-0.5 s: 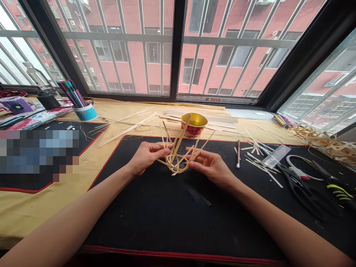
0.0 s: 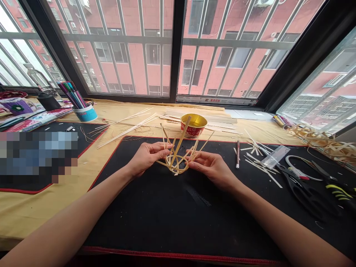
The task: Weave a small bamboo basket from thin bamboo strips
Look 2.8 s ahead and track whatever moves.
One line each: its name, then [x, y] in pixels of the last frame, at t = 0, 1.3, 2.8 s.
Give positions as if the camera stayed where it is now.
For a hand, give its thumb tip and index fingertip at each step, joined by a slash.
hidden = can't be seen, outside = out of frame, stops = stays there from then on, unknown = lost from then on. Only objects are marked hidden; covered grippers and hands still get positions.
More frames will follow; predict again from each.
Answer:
right hand: [188, 165]/[189, 165] [189, 162]/[189, 151] [188, 162]/[186, 161]

